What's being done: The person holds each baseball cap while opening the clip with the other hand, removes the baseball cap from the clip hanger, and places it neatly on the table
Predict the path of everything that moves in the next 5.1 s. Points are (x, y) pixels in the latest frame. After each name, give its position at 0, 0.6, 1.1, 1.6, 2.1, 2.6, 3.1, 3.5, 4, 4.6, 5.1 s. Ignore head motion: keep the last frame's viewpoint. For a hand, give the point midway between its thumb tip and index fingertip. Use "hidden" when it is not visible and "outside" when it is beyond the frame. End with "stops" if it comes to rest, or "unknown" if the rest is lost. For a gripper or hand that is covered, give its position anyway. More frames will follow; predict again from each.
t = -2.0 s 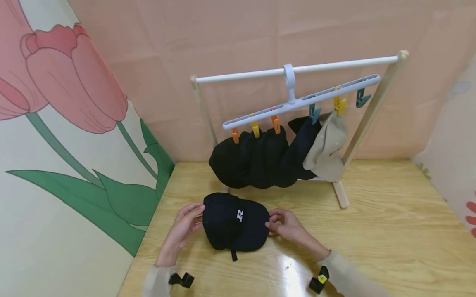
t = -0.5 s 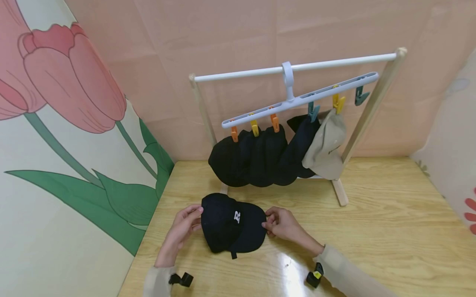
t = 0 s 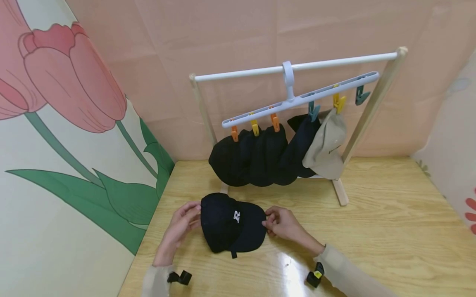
left hand: (210, 206) (205, 200) (207, 194) (215, 189) (225, 188) (240, 186) (249, 182) (253, 179) (256, 174) (270, 168) (282, 162)
right hand: (273, 220) (276, 215) (284, 205) (293, 197) (304, 191) (315, 180) (327, 165) (342, 145) (351, 126) (353, 113) (352, 104)

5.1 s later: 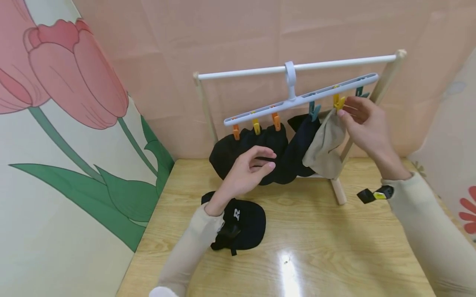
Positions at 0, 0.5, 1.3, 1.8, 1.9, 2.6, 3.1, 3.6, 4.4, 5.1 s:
beige baseball cap: (325, 146) (325, 146) (325, 146) (325, 146) (325, 146) (325, 146) (323, 154) stops
left hand: (283, 160) (291, 156) (305, 149) (314, 143) (315, 143) (320, 134) (326, 129) (335, 129) (340, 122) (340, 122)

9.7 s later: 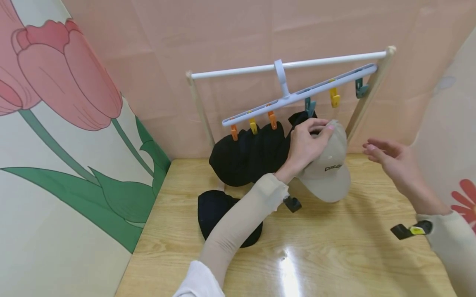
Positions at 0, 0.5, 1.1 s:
right hand: (376, 144) (368, 163) (361, 171)

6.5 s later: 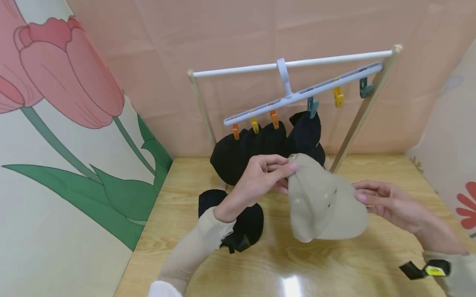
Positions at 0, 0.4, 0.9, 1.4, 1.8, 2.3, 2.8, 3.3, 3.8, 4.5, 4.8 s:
beige baseball cap: (324, 202) (315, 204) (306, 205) (296, 205) (289, 206) (281, 204) (277, 205) (271, 207) (266, 208) (258, 208) (255, 209)
left hand: (305, 170) (296, 175) (286, 177) (276, 177) (271, 178) (263, 178) (255, 179) (251, 181) (246, 184) (235, 189) (232, 190)
right hand: (365, 195) (358, 196) (350, 197) (341, 196) (334, 199) (329, 200) (325, 200) (318, 202) (311, 203) (303, 205) (301, 205)

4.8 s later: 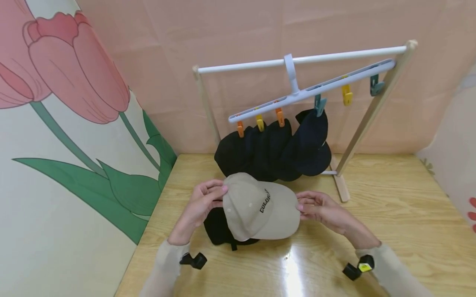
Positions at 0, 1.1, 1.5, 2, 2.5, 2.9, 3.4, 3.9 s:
beige baseball cap: (259, 208) (250, 211) (249, 212) (248, 213) (248, 215) stops
left hand: (235, 188) (228, 193) (226, 196) (226, 197) (227, 199) stops
right hand: (306, 205) (297, 207) (295, 207) (291, 209) stops

